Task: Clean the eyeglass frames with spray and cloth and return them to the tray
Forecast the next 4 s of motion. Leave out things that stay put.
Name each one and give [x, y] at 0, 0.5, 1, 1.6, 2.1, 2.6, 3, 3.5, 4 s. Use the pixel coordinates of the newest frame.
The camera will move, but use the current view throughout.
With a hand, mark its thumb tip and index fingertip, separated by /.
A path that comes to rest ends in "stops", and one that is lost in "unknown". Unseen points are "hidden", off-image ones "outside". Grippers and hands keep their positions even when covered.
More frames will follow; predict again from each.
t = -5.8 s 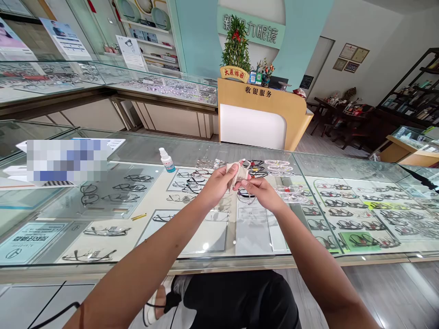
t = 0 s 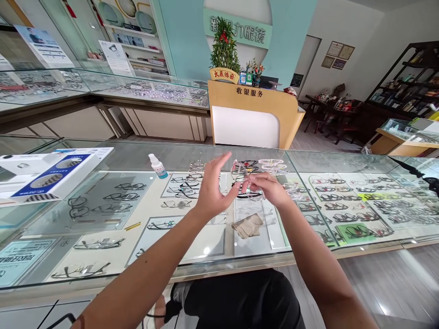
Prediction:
clear pink eyeglasses: [247, 181] [244, 179] [237, 168] [230, 165] [240, 144] [242, 85] [249, 87] [250, 88] [255, 88]
left hand: [238, 182]/[232, 156] [242, 184]/[238, 165] [230, 173]/[220, 158] [226, 170]/[212, 155] [234, 149]/[217, 131] [234, 99]/[188, 47] [240, 101]/[205, 68] [239, 102]/[205, 65] [241, 101]/[210, 75]
right hand: [248, 176]/[244, 193] [253, 172]/[246, 195] [255, 169]/[245, 169] [242, 178]/[254, 159] [248, 159]/[258, 149] [257, 110]/[275, 98] [266, 108]/[286, 89] [266, 109]/[289, 86] [268, 106]/[296, 84]

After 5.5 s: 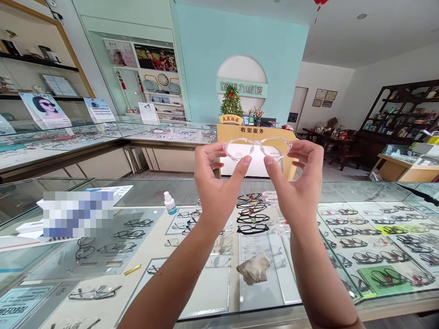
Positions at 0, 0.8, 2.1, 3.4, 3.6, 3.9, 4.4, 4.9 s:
left hand: [248, 158]/[226, 147] [252, 161]/[223, 142] [253, 159]/[227, 142] [247, 160]/[219, 146] [248, 161]/[218, 146] [249, 161]/[222, 142] [249, 161]/[225, 142] [245, 160]/[217, 143]
right hand: [268, 160]/[290, 147] [266, 161]/[282, 150] [267, 163]/[291, 146] [266, 161]/[281, 150] [266, 160]/[278, 149] [266, 162]/[281, 146] [266, 161]/[287, 146] [261, 165]/[282, 145]

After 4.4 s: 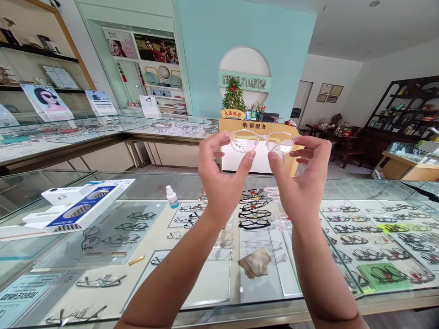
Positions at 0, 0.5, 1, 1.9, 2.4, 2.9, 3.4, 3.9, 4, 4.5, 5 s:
clear pink eyeglasses: [262, 142] [255, 143] [241, 193] [239, 192] [237, 192] [238, 193] [239, 194] [236, 196] [237, 196] [240, 199] [245, 201]
left hand: [253, 154]/[229, 134] [249, 154]/[220, 135] [234, 196]/[216, 185] [236, 197]/[220, 186] [234, 196]/[220, 184] [233, 196]/[221, 185] [234, 196]/[223, 186] [238, 202]/[231, 187] [240, 204]/[233, 189] [242, 207]/[236, 189] [243, 207]/[237, 190]
right hand: [271, 155]/[294, 140] [266, 159]/[289, 138] [272, 189]/[268, 188] [262, 187]/[255, 190] [260, 188]/[253, 192] [259, 189]/[252, 192] [260, 189]/[250, 194] [252, 196]/[249, 196] [249, 199]/[248, 200] [248, 203]/[248, 206] [250, 203]/[251, 204]

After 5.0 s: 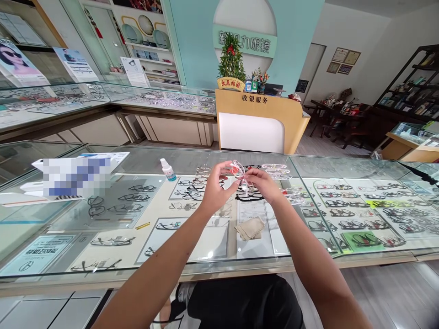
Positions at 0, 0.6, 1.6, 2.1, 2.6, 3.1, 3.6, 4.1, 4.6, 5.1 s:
clear pink eyeglasses: [240, 175] [278, 161] [251, 169] [242, 170] [248, 175] [264, 173] [276, 184] stops
left hand: [238, 181]/[232, 164] [234, 178]/[233, 171] [246, 186]/[244, 185] [232, 175]/[231, 177] [237, 179]/[236, 182] [238, 177]/[234, 176] [236, 176]/[234, 179] stops
right hand: [245, 177]/[245, 178] [278, 159]/[278, 160] [254, 167]/[252, 168] [253, 172]/[251, 173] [255, 176]/[251, 178] [269, 172]/[267, 173] [285, 182]/[283, 182] [284, 184]/[282, 184] [282, 176]/[278, 175] [282, 171]/[279, 170]

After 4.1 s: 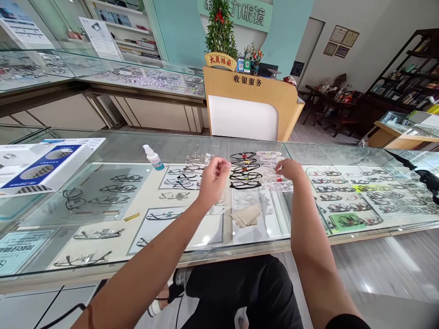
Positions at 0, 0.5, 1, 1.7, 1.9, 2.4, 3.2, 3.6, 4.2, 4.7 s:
clear eyeglasses with yellow tag: [268, 157] [267, 158] [267, 158] [235, 165] [231, 163] [236, 165] [250, 166] [246, 164] [243, 166] [254, 149]
clear plastic temple sleeve: hidden hidden hidden hidden hidden hidden [226, 157] [216, 151] [213, 155] [214, 157]
left hand: [229, 163]/[227, 168] [228, 163]/[227, 169] [229, 163]/[227, 169] [241, 171]/[237, 175] [240, 169]/[236, 173] [239, 173]/[234, 174] [225, 160]/[220, 161] [222, 157]/[217, 158] [234, 166]/[228, 170] [227, 160]/[222, 163]
right hand: [279, 172]/[276, 172] [277, 163]/[273, 162] [277, 158]/[274, 158] [243, 167]/[238, 165] [240, 163]/[242, 162] [237, 166]/[239, 169] [252, 168]/[254, 169] [251, 165]/[252, 168] [246, 165]/[246, 167] [256, 150]/[257, 153]

